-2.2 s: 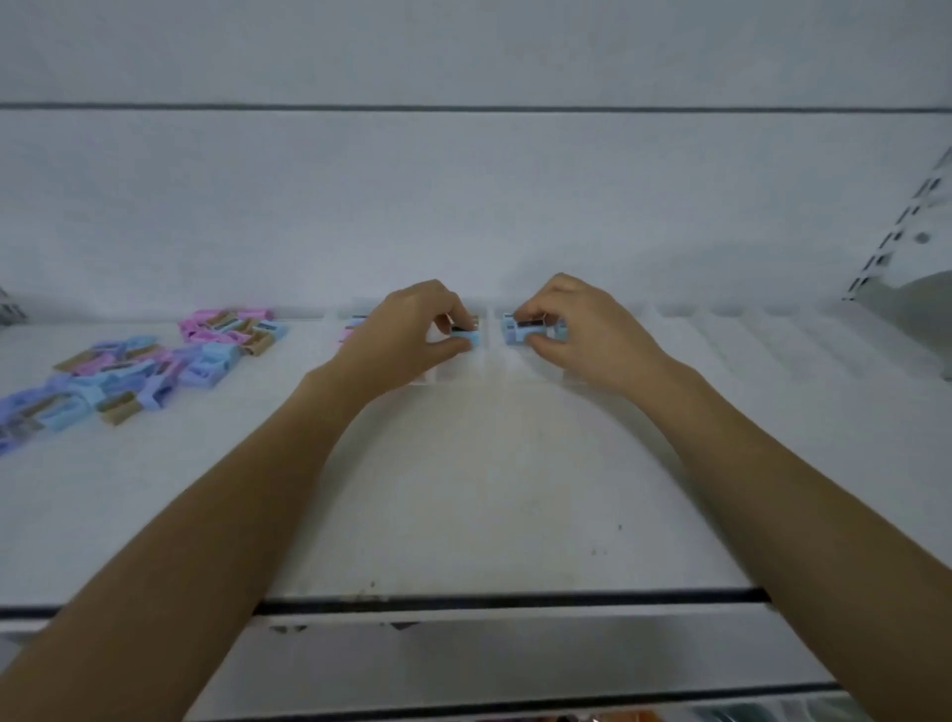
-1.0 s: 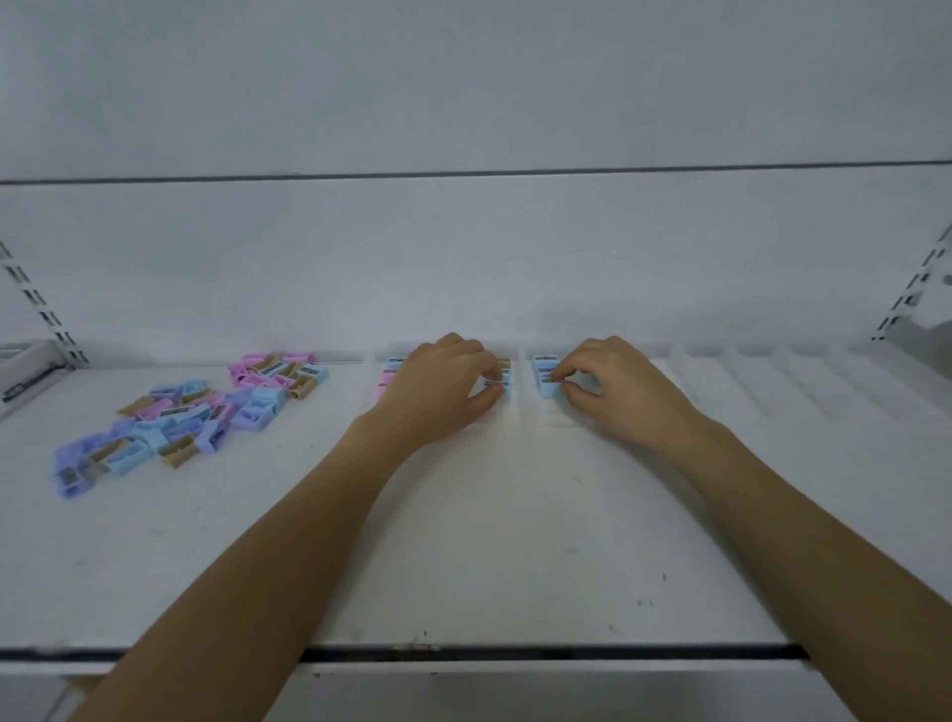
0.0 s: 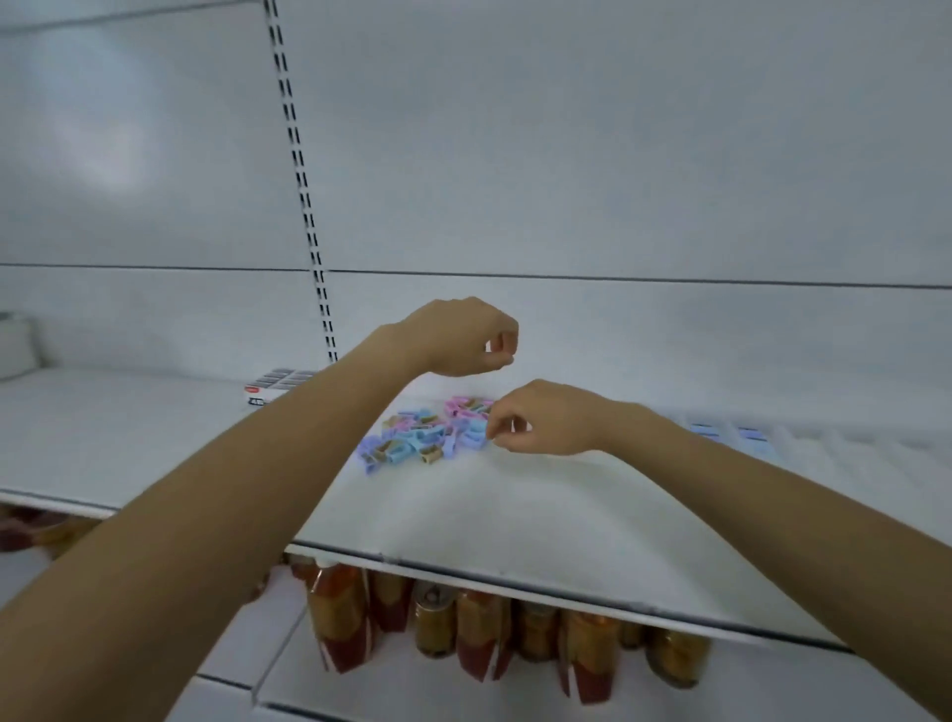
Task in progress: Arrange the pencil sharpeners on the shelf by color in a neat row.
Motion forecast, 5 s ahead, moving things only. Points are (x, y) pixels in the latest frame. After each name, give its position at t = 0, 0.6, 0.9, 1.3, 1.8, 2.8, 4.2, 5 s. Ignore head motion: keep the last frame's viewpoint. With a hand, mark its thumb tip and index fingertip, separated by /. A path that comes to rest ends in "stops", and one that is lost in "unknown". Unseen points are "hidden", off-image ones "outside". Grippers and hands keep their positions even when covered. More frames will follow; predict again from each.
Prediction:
purple pencil sharpener: (369, 444) (369, 444) (359, 440) (335, 393) (328, 373) (459, 400) (700, 400) (704, 432)
purple pencil sharpener: hidden hidden hidden (361, 432) (351, 397) (488, 457) (797, 430) (761, 456)
left hand: (511, 350)/(509, 350) (335, 415)/(349, 412) (367, 450)/(371, 437) (336, 394)/(351, 387) (332, 387)/(344, 364) (453, 408)/(479, 384) (698, 402)/(706, 393) (700, 429)/(708, 419)
right hand: (499, 432)/(490, 436) (393, 413)/(389, 410) (391, 412)/(384, 410) (355, 428)/(353, 411) (342, 406)/(341, 388) (474, 464)/(478, 421) (791, 433)/(786, 424) (763, 451)/(763, 452)

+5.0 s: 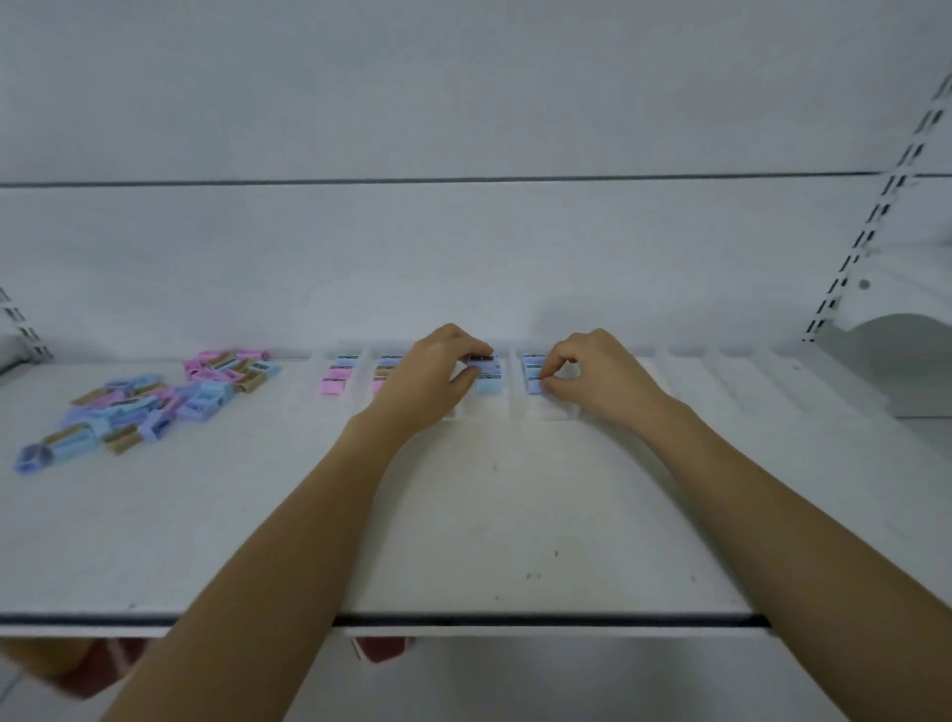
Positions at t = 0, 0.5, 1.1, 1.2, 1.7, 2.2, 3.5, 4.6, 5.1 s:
purple pencil sharpener: (480, 365) (477, 352) (338, 356) (329, 362) (331, 400) stops
purple pencil sharpener: (33, 457) (33, 457) (33, 457) (33, 457) (33, 457) (33, 457) (33, 457) outside outside
brown pencil sharpener: (65, 435) (65, 435) (65, 435) (65, 435) (65, 435) (65, 435) (65, 435) hidden (7, 420)
left hand: (474, 363)/(487, 350) (470, 351)/(483, 333) (326, 355)/(338, 346) (312, 363)/(324, 354) (314, 388)/(326, 387) (317, 384)/(330, 382) (10, 447)/(2, 431) outside outside
right hand: (541, 379)/(542, 380) (545, 367)/(540, 366) (370, 388)/(363, 370) (358, 392)/(352, 380) (361, 416)/(349, 402) (360, 407)/(357, 398) (96, 403)/(95, 399) (20, 431)/(13, 421) (6, 433)/outside

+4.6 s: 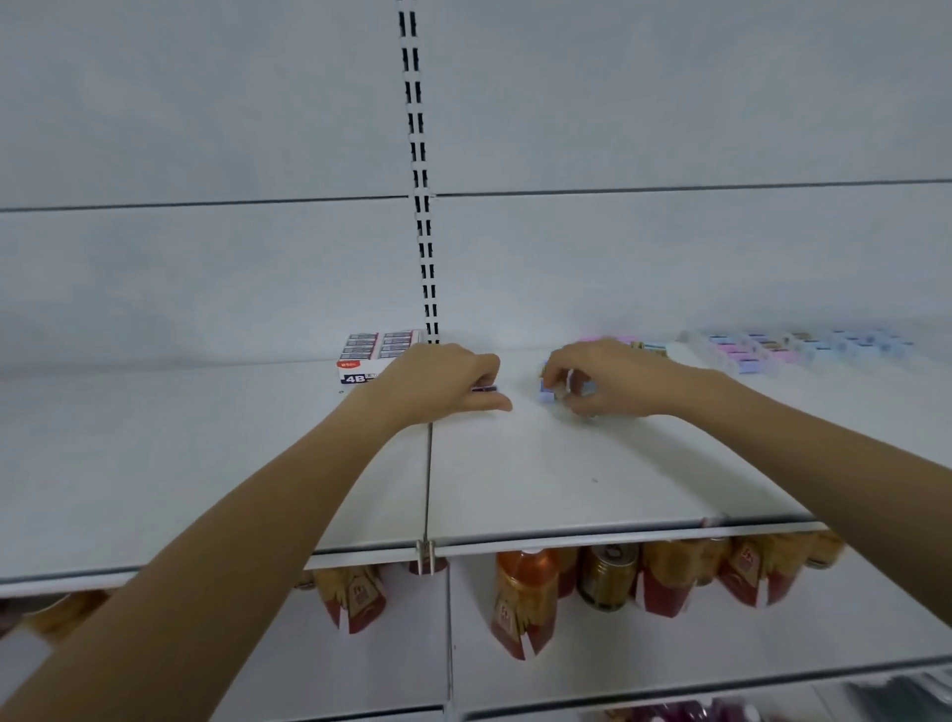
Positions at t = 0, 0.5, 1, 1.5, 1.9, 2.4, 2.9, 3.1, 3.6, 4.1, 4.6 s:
purple pencil sharpener: (485, 389) (513, 390) (743, 372) (871, 360) (806, 324) (793, 341) (792, 365) stops
brown pencil sharpener: hidden (581, 384) (837, 399) outside (933, 358) (852, 338) (829, 364) (833, 362) stops
left hand: (508, 398)/(472, 382) (525, 393)/(515, 374) (769, 373)/(743, 355) (904, 355)/(872, 347) (821, 322)/(805, 316) (802, 341)/(786, 331) (789, 354)/(780, 356) (785, 351)/(775, 355) (787, 358)/(779, 361) (801, 357)/(782, 363) (763, 302)/(749, 297)
right hand: (568, 396)/(546, 390) (576, 396)/(546, 378) (813, 414)/(792, 396) outside (942, 368)/(911, 348) (858, 345)/(840, 337) (838, 363)/(829, 361) (844, 357)/(828, 357) (852, 357)/(832, 356) (855, 352)/(830, 346) (841, 336)/(817, 336)

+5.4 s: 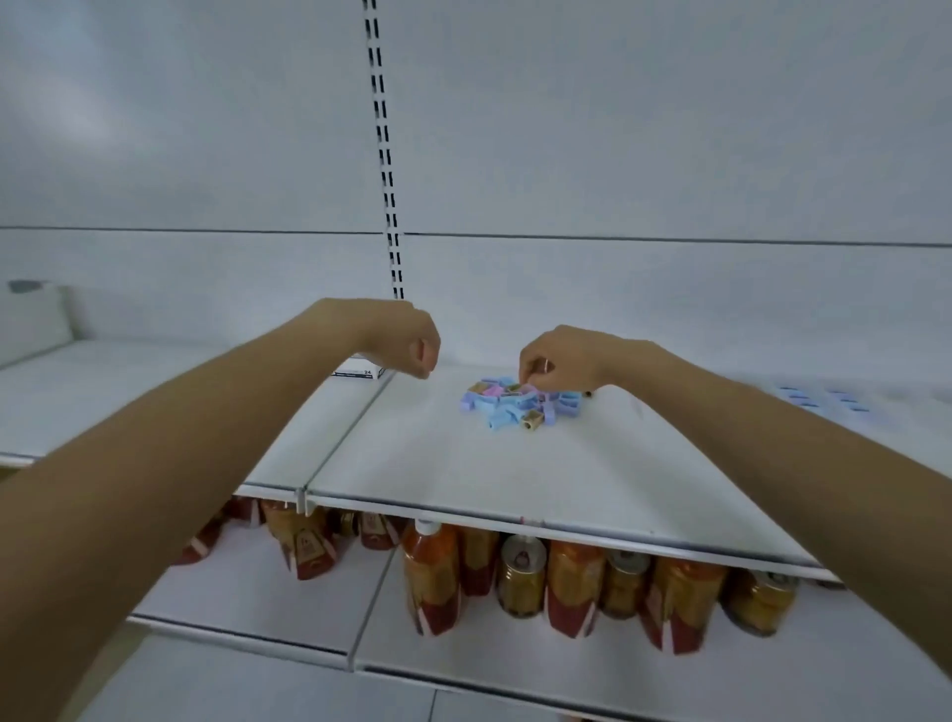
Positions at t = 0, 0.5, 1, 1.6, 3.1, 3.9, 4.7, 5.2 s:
purple pencil sharpener: (470, 399) (455, 381) (442, 365) (430, 353) (765, 410) (800, 380) (820, 425) (824, 423)
brown pencil sharpener: (479, 387) (479, 387) (468, 386) hidden (893, 478) (945, 409) (879, 426) (876, 426)
left hand: (429, 370)/(427, 375) (477, 404)/(463, 393) (445, 369)/(450, 365) (425, 358)/(446, 345) (768, 416)/(773, 403) (805, 378)/(809, 376) (818, 422)/(807, 425) (834, 419)/(809, 425)
right hand: (534, 375)/(525, 384) (496, 366)/(480, 371) (475, 386)/(456, 386) (466, 391)/(470, 388) (888, 483)/(860, 458) (944, 424)/(921, 400) (877, 421)/(868, 418) (885, 422)/(859, 420)

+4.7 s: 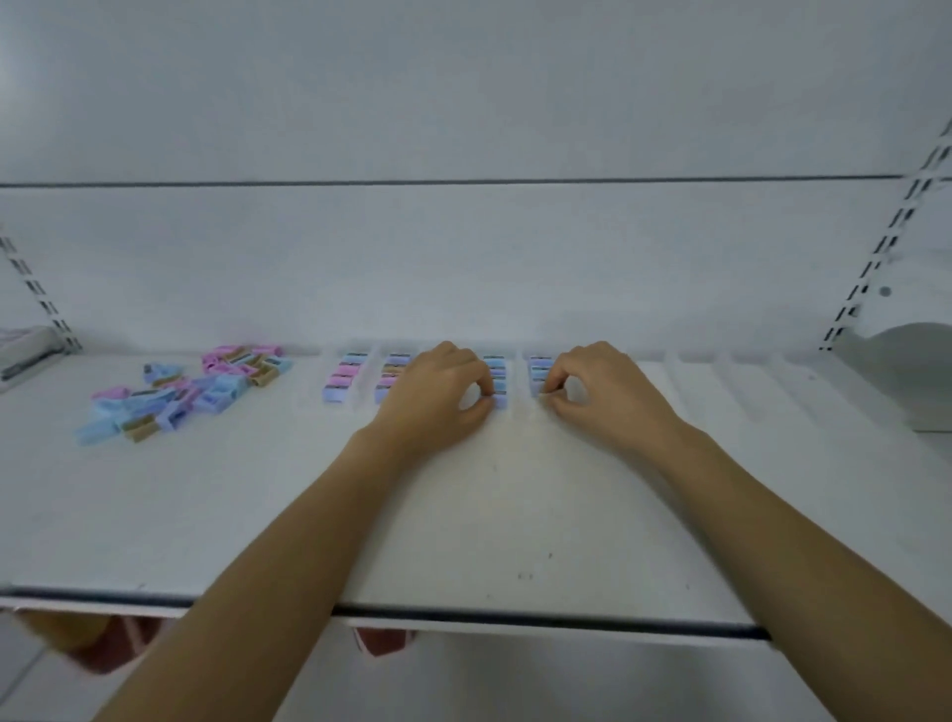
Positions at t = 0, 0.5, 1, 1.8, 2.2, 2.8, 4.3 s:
pink pencil sharpener: (112, 395) (112, 395) (112, 395) hidden hidden (104, 394) (73, 361)
purple pencil sharpener: (152, 372) (152, 372) (152, 372) (152, 372) (152, 372) (152, 372) (120, 354)
left hand: (488, 399)/(480, 402) (492, 396)/(482, 402) (491, 391)/(484, 392) (269, 293)/(271, 293) (27, 377)/(52, 383) (79, 400)/(117, 389) (71, 368)/(100, 353)
right hand: (551, 392)/(547, 389) (559, 392)/(542, 391) (558, 378)/(545, 375) (322, 369)/(311, 376) (187, 397)/(182, 402) (142, 341)/(134, 346) (119, 363)/(108, 347)

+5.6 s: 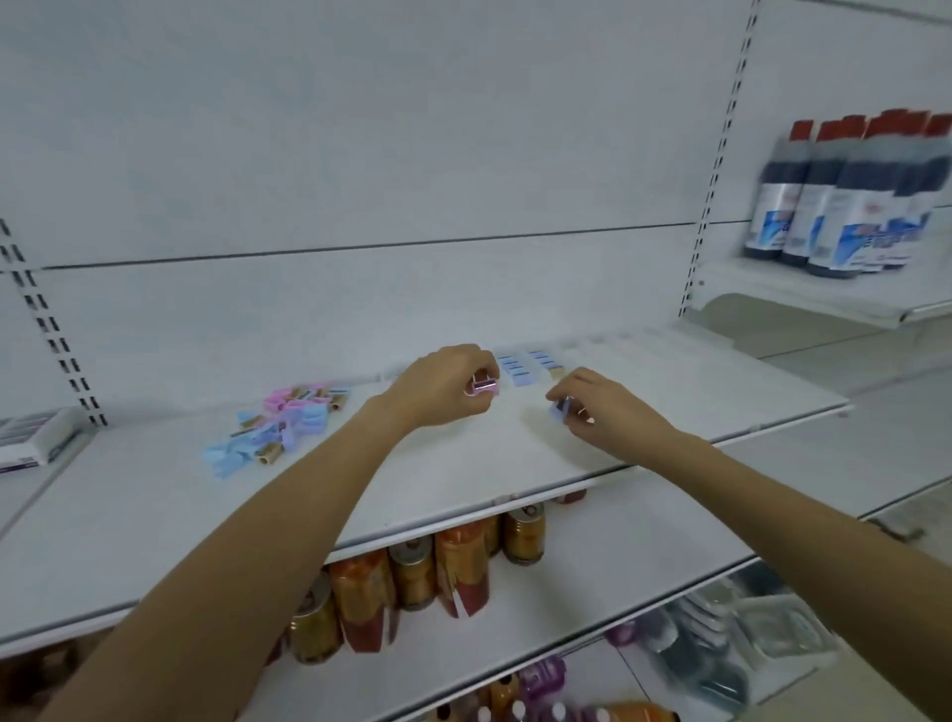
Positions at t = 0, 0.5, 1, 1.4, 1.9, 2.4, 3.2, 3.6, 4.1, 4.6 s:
pink pencil sharpener: (483, 384) (451, 354) (412, 383) (417, 406) (417, 407) (418, 404) (418, 404) hidden hidden hidden
purple pencil sharpener: (562, 408) (574, 385) (461, 377) (452, 396) (450, 400) (454, 398) hidden hidden hidden hidden
light blue pencil sharpener: (216, 454) (216, 454) (216, 454) (216, 454) (216, 454) (216, 454) (216, 454) (216, 454) (209, 430) (177, 424)
left hand: (491, 390)/(493, 376) (453, 355)/(455, 345) (409, 384)/(412, 381) (411, 402)/(408, 400) (409, 399)/(409, 400) (414, 380)/(405, 391) (208, 367)/(210, 373) (190, 441)/(207, 430) (213, 435)/(216, 431) (185, 431)/(192, 417)
right hand: (566, 411)/(549, 400) (565, 388)/(566, 380) (463, 378)/(452, 369) (459, 398)/(459, 395) (459, 398)/(458, 403) (461, 385)/(454, 388) (322, 393)/(317, 398) (253, 429)/(255, 428) (225, 404)/(235, 402) (223, 413)/(213, 409)

